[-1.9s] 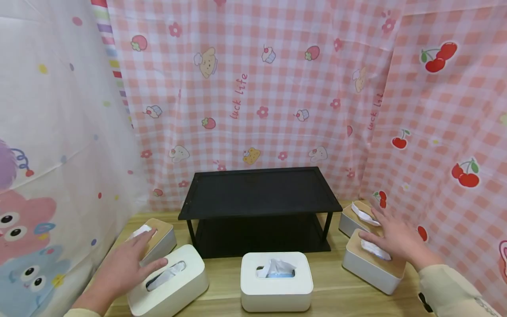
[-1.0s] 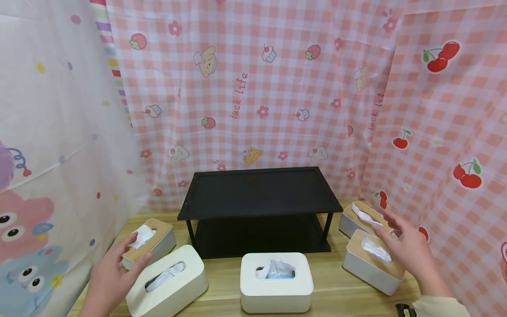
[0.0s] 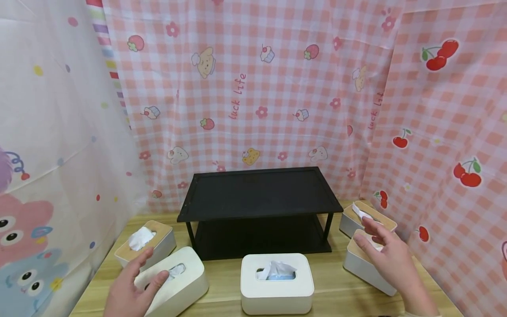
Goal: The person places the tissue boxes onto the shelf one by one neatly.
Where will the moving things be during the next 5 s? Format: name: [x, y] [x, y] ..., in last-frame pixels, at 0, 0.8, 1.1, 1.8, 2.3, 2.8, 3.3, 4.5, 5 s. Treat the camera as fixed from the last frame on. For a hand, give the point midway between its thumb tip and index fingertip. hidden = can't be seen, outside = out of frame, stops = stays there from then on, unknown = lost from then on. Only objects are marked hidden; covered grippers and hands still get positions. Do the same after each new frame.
left hand: [164, 254] [179, 258] [186, 261] [194, 265] [204, 270] [215, 276] [233, 283] [245, 290] [244, 289]
right hand: [352, 223] [335, 230] [329, 233] [322, 240] [318, 247] [313, 260] [308, 266] [302, 272] [302, 273]

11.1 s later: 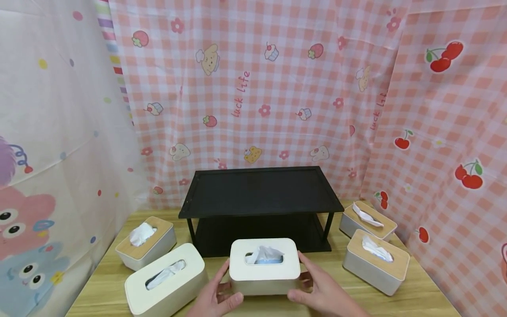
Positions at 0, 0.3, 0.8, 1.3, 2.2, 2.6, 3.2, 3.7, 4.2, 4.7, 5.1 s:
white tissue box with blue pack inside: [265, 266] [260, 259] [254, 255] [253, 250] [249, 245] [249, 245] [249, 245] [248, 244] [246, 243] [238, 239] [233, 237]
white tissue box: [167, 280] [167, 280] [167, 280] [167, 280] [167, 280] [167, 280] [167, 280] [167, 280] [167, 280] [160, 281] [156, 280]
left hand: [236, 267] [232, 262] [227, 257] [228, 248] [227, 242] [228, 245] [229, 247] [229, 246] [227, 244] [218, 236] [212, 230]
right hand: [290, 262] [284, 256] [277, 252] [276, 248] [272, 242] [272, 242] [273, 242] [271, 242] [268, 240] [261, 236] [256, 234]

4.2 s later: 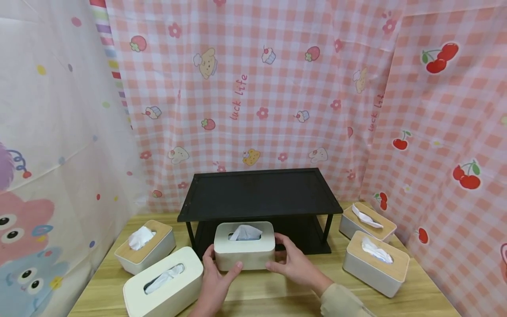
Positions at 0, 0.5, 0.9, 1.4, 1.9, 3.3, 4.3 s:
white tissue box with blue pack inside: [245, 246] [237, 242] [232, 239] [230, 237] [228, 236] [224, 234] [222, 233]
white tissue box: [164, 284] [159, 285] [155, 284] stops
left hand: [226, 247] [217, 239] [211, 233] [208, 230] stops
right hand: [267, 243] [260, 239] [255, 237] [252, 234] [251, 232] [245, 230] [244, 230]

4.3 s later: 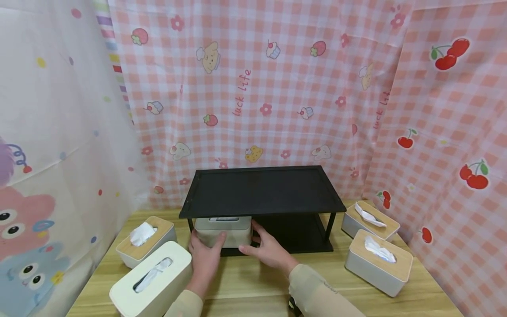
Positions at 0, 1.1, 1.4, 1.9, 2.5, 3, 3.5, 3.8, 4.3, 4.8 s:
left hand: [209, 227] [221, 244] [223, 252] [222, 260] [213, 257] [183, 260] [167, 268] [161, 270] [155, 272] [158, 277]
right hand: [246, 228] [258, 236] [261, 240] [258, 245] [252, 245] [240, 249] [234, 252] unknown

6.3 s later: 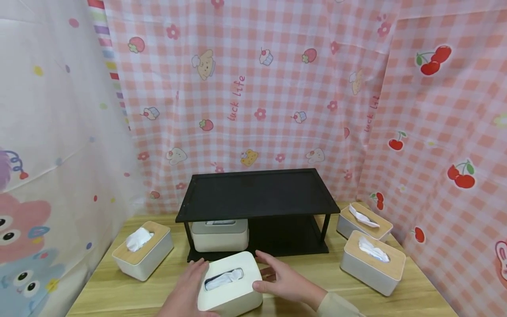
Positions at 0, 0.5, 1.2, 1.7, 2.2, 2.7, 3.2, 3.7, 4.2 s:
white tissue box: [227, 286] [243, 284] [251, 283] stops
left hand: [215, 281] [221, 276] [227, 274] [227, 273] [224, 277] [224, 280] stops
right hand: [252, 260] [269, 262] [279, 262] [280, 263] stops

